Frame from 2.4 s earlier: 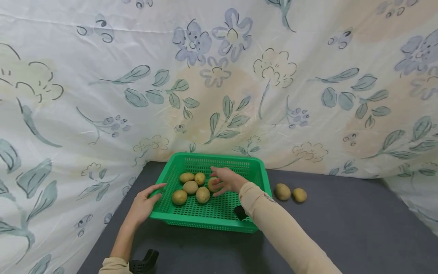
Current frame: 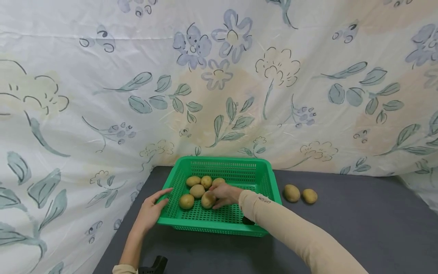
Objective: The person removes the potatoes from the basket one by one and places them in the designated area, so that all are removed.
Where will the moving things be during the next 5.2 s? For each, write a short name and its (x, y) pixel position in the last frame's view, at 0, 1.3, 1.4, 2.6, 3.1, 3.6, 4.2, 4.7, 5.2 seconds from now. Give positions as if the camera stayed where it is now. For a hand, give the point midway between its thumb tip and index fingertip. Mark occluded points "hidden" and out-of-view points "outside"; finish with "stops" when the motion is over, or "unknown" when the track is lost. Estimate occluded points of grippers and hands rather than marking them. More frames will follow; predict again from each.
light tan potato: (208, 199) (209, 195) (210, 191) (232, 168) (246, 164) (264, 160) (289, 160) (310, 171) (321, 181)
right hand: (208, 193) (208, 191) (210, 188) (235, 163) (249, 158) (268, 155) (292, 156) (313, 166) (322, 178)

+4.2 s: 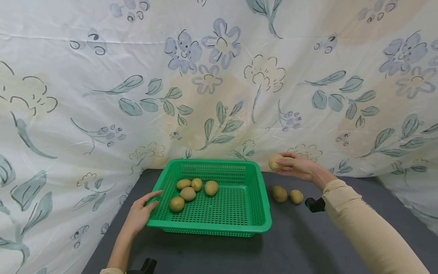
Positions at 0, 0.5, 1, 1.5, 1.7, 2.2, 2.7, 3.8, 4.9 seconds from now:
light tan potato: (276, 162) (296, 172) (306, 182) (312, 191) (314, 193) (314, 197) stops
right hand: (280, 158) (298, 168) (307, 179) (314, 188) (316, 191) (315, 195) (315, 194) (329, 176) (302, 148)

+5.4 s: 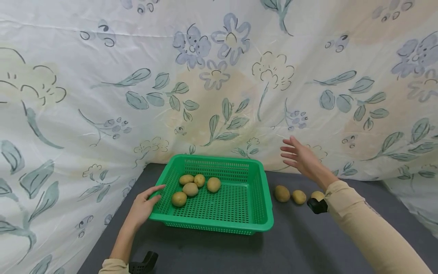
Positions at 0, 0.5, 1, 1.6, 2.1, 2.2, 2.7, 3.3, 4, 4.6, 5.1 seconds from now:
right hand: (289, 138) (275, 135) (254, 138) (234, 146) (223, 153) (221, 154) (210, 160) (194, 175) (183, 187) (180, 193) (178, 199)

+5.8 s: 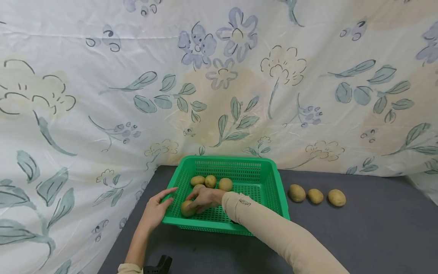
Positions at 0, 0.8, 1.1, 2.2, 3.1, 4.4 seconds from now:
yellow-brown potato: (188, 208) (188, 211) (188, 211) (205, 175) (232, 161) (267, 149)
right hand: (186, 206) (186, 209) (186, 210) (207, 171) (236, 157) (272, 147)

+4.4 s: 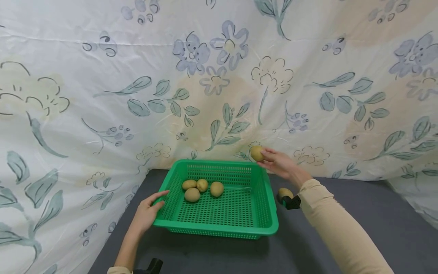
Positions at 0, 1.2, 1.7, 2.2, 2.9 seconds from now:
yellow-brown potato: (257, 153) (293, 158) (302, 161) (312, 166) (322, 171)
right hand: (262, 151) (298, 155) (310, 159) (317, 162) (327, 168)

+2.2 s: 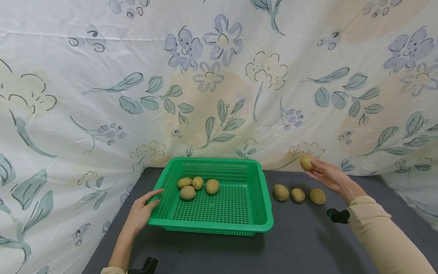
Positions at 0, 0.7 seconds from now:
yellow-brown potato: (307, 162) (317, 168)
right hand: (312, 159) (321, 164)

